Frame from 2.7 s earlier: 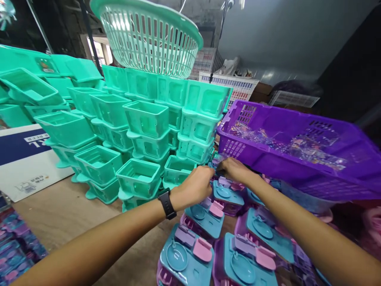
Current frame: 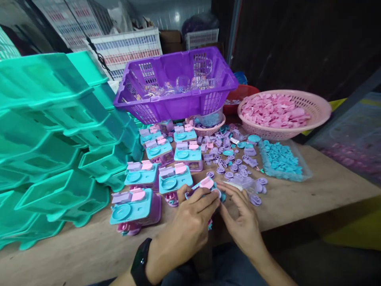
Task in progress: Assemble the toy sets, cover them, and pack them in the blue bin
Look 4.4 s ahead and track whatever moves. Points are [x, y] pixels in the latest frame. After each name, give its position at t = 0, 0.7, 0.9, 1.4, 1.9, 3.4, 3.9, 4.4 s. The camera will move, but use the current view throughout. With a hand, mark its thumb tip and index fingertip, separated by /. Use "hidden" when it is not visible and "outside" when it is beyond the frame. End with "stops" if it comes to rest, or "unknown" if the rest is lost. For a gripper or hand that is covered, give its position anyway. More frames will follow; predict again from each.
purple round toy lid: hidden hidden hidden hidden hidden [287, 204] [200, 177] [144, 201]
small white glue bottle: [233, 187] [238, 178] [235, 174] [226, 169] hidden [302, 215] [202, 184] [148, 204]
left hand: [206, 217]/[224, 203] [201, 214]/[226, 197] [200, 214]/[225, 198] [201, 214]/[223, 198] [205, 219]/[224, 201] [248, 202]/[249, 199] [235, 237]/[232, 237] [129, 251]/[122, 221]
right hand: [221, 200]/[215, 188] [221, 196]/[216, 193] [221, 196]/[217, 196] [221, 195]/[218, 196] [221, 190]/[222, 188] [279, 208]/[284, 200] [191, 191]/[195, 175] [139, 211]/[139, 209]

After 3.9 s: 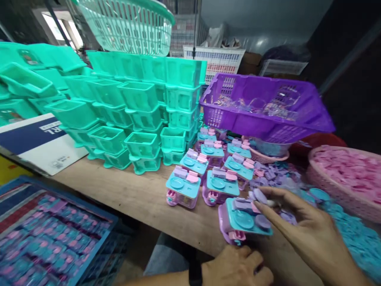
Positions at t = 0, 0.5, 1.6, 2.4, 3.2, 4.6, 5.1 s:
purple round toy lid: [260, 195] [192, 185] [190, 186] [190, 186] [190, 186] hidden hidden
small white glue bottle: [266, 202] [199, 189] [200, 207] hidden hidden [242, 183] hidden
left hand: [264, 276]/[260, 273] [176, 214]/[182, 189] [181, 204]/[187, 189] [180, 160]/[188, 158] [183, 163]/[196, 164] [220, 186]/[226, 190] [219, 187]/[223, 192]
right hand: [255, 201]/[256, 190] [190, 189]/[189, 188] [189, 184]/[195, 195] [196, 163]/[199, 166] [199, 166]/[198, 171] [237, 185]/[230, 183] [235, 184]/[229, 185]

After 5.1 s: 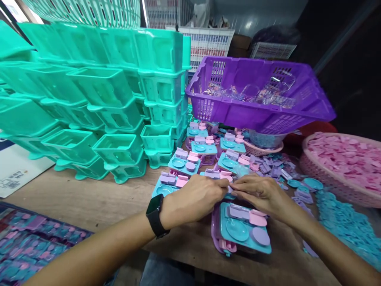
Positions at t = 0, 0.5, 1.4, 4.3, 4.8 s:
purple round toy lid: hidden hidden [239, 172] hidden [245, 166]
left hand: [214, 193]/[219, 198] [214, 196]/[216, 202] [245, 150]/[245, 152] [226, 169]/[238, 175] [262, 199]/[263, 198]
right hand: [232, 189]/[225, 190] [230, 190]/[225, 194] [249, 176]/[241, 170] unknown

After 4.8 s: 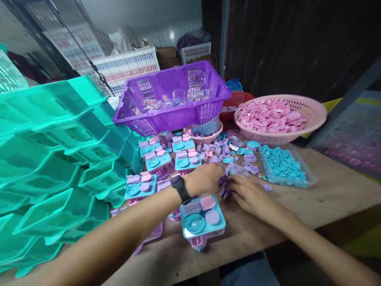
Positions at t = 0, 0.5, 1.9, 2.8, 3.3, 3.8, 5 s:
left hand: [214, 181]/[217, 179] [216, 184]/[224, 180] [181, 146]/[185, 143] [181, 147]/[183, 147] [180, 143]/[182, 145] [144, 158]/[150, 152] [151, 167]/[160, 164]
right hand: [231, 188]/[223, 189] [240, 192]/[235, 185] [189, 142]/[186, 143] [190, 144]/[185, 147] [188, 141]/[184, 143] [160, 154]/[160, 152] [163, 157]/[166, 161]

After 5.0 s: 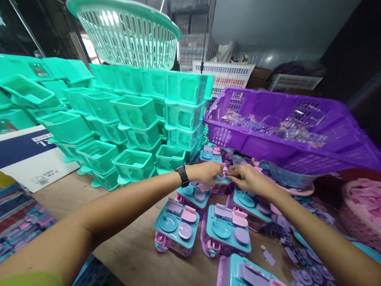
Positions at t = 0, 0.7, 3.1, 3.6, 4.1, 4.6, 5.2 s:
bunch of clear plastic covers: hidden hidden [308, 133] [325, 125] hidden outside outside
left hand: [212, 179]/[222, 183] [218, 150]/[221, 140] [293, 141]/[286, 137] [292, 123]/[303, 105] outside [321, 244]/[327, 200] [349, 274]/[337, 212]
right hand: [226, 177]/[225, 182] [219, 150]/[218, 148] [293, 146]/[296, 136] [315, 133]/[324, 114] outside outside outside

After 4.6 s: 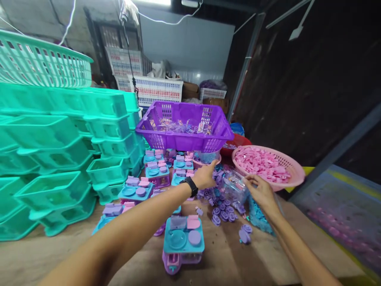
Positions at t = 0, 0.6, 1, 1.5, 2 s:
clear plastic cover: hidden [253, 181] [260, 195] [230, 223] [193, 219]
left hand: [216, 186]/[217, 162] [226, 195]/[220, 166] [223, 195]/[224, 167] [233, 257]/[224, 193] [180, 200]/[180, 200]
right hand: [241, 177]/[244, 180] [257, 171]/[260, 174] [271, 191]/[271, 193] [248, 215]/[244, 210] unknown

